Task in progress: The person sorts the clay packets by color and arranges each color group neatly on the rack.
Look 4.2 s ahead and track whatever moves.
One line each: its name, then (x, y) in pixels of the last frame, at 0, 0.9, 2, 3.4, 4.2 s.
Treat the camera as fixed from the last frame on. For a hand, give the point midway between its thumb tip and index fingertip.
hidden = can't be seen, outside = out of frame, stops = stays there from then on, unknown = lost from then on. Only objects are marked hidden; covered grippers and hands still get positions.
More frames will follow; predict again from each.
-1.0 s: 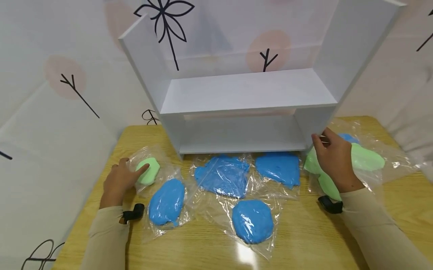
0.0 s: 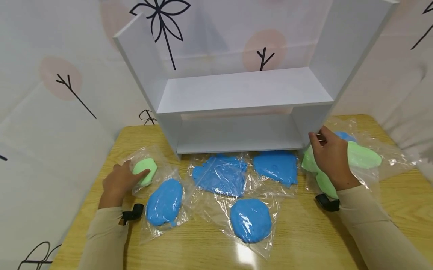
green clay packet: (145, 171) (146, 168) (141, 161) (148, 151) (162, 120)
left hand: (145, 167) (145, 162) (143, 154) (149, 143) (162, 108)

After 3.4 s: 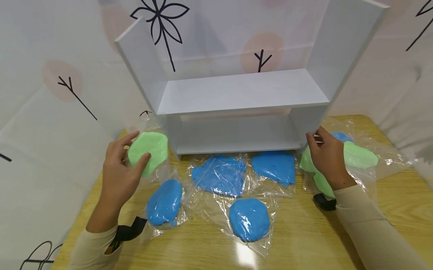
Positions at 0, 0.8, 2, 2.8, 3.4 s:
green clay packet: (148, 152) (162, 121) (189, 85) (189, 89) (190, 91)
left hand: (149, 144) (162, 110) (190, 72) (189, 81) (190, 83)

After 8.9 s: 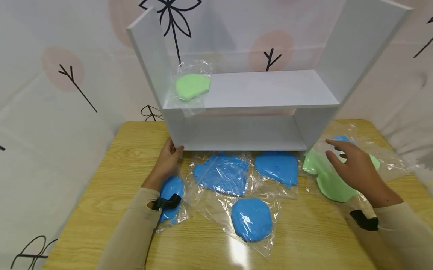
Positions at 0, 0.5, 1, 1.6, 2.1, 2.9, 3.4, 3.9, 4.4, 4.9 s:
green clay packet: (336, 187) (336, 187) (336, 187) (334, 188) (335, 187) (336, 188) (337, 191) (339, 201) (335, 204) (326, 199)
right hand: (334, 147) (327, 165) (330, 177) (331, 179) (335, 186) (333, 186) (334, 188) (338, 194) (333, 194) (329, 188)

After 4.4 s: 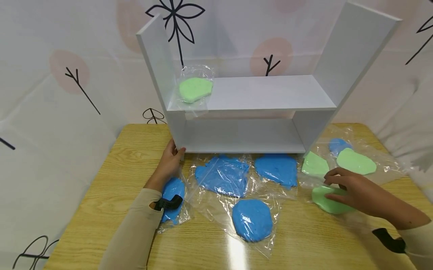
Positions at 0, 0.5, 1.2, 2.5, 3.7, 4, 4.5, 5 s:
green clay packet: (333, 200) (324, 192) (306, 178) (270, 126) (241, 74) (233, 71) (226, 74) (225, 80)
right hand: (331, 194) (328, 188) (315, 175) (279, 115) (249, 61) (241, 59) (238, 66) (237, 69)

